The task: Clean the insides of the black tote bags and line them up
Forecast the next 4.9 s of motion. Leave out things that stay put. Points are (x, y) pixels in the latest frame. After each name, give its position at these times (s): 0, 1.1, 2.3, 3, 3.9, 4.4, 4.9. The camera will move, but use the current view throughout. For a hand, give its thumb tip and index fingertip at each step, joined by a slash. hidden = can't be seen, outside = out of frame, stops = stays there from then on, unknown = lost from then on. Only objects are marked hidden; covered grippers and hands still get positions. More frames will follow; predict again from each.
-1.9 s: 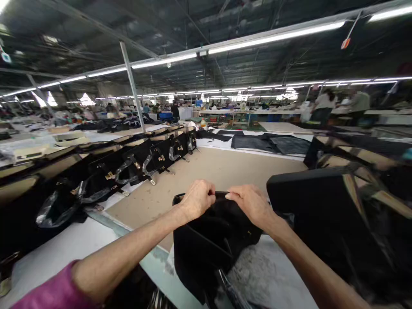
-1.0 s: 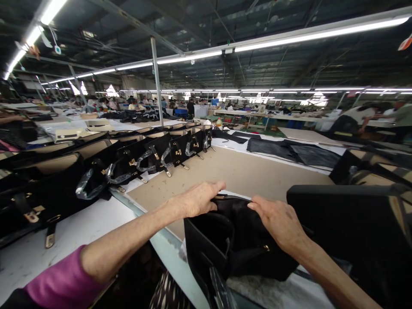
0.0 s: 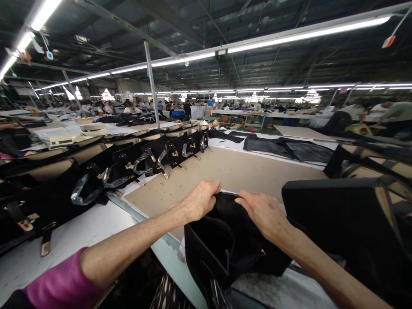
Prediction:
black tote bag: (233, 241) (234, 250) (236, 237) (226, 241) (229, 235) (228, 234) (230, 237)
left hand: (208, 199)/(216, 197) (209, 197)/(215, 183) (197, 216)/(204, 207) (200, 209)/(205, 203) (201, 202)/(206, 203) (202, 201)/(208, 205) (215, 205)/(214, 193)
right hand: (239, 199)/(243, 204) (220, 195)/(225, 201) (273, 207)/(282, 218) (229, 205)/(215, 199) (224, 188)/(229, 195) (223, 186)/(227, 188) (219, 187)/(221, 193)

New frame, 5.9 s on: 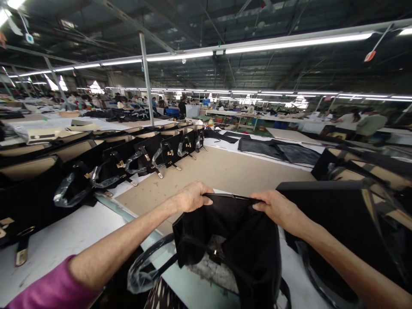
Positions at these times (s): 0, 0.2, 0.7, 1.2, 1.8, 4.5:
left hand: (211, 203)/(214, 206) (216, 201)/(210, 204) (214, 208)/(208, 213) stops
right hand: (257, 206)/(251, 208) (256, 205)/(254, 211) (253, 205)/(258, 213) (239, 205)/(235, 203) (233, 200)/(238, 205) unknown

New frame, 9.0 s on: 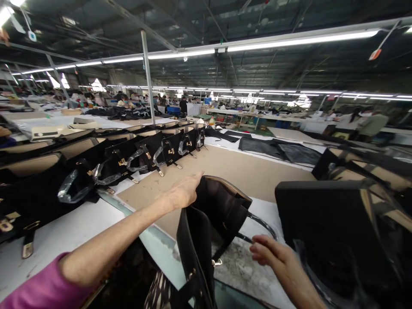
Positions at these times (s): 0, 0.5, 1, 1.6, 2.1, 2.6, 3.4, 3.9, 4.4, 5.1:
black tote bag: (209, 230) (212, 239) (223, 239) (224, 237) (222, 234) (225, 236) (246, 219) (240, 228) (233, 238) (229, 243)
left hand: (191, 193)/(203, 175) (226, 199)/(234, 192) (223, 198)/(234, 193) (220, 209)/(237, 195) (227, 203)/(237, 198) (231, 198)/(240, 196) unknown
right hand: (256, 245)/(252, 243) (241, 209)/(244, 195) (264, 222)/(261, 213) (273, 222)/(268, 215) (273, 214)/(269, 215) (257, 222)/(262, 204) (264, 216)/(270, 216) unknown

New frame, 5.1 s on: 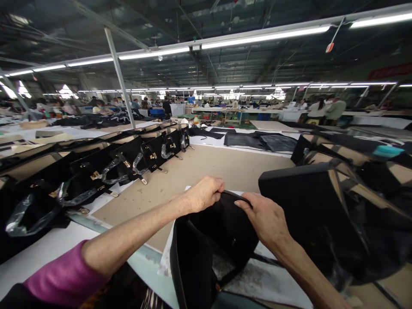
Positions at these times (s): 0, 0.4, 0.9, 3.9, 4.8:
black tote bag: (211, 249) (212, 247) (214, 248) (221, 257) (212, 280)
left hand: (215, 195)/(218, 197) (215, 193)/(218, 191) (221, 196)/(227, 195) (185, 266)/(168, 212) (177, 236)/(180, 232)
right hand: (239, 201)/(242, 206) (236, 199)/(240, 207) (232, 197)/(239, 205) (232, 199)/(237, 199) (247, 222)/(237, 204)

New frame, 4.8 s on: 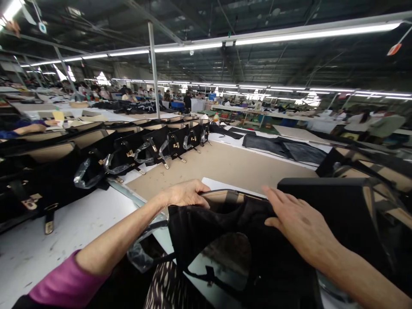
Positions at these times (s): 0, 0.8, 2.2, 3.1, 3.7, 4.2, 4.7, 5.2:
black tote bag: (235, 249) (220, 251) (227, 248) (228, 248) (226, 248) (226, 246) (231, 248) (254, 250)
left hand: (209, 209)/(209, 208) (181, 230)/(181, 198) (183, 212)/(189, 210) (200, 205)/(196, 209) (212, 202)/(209, 204) (221, 198)/(216, 201) (226, 198)/(222, 200) (227, 200)/(225, 205)
right hand: (270, 213)/(262, 196) (230, 205)/(237, 213) (227, 193)/(233, 199) (227, 191)/(233, 198) (228, 192)/(233, 197) (229, 192)/(235, 197) (250, 207)/(253, 193) (285, 212)/(281, 218)

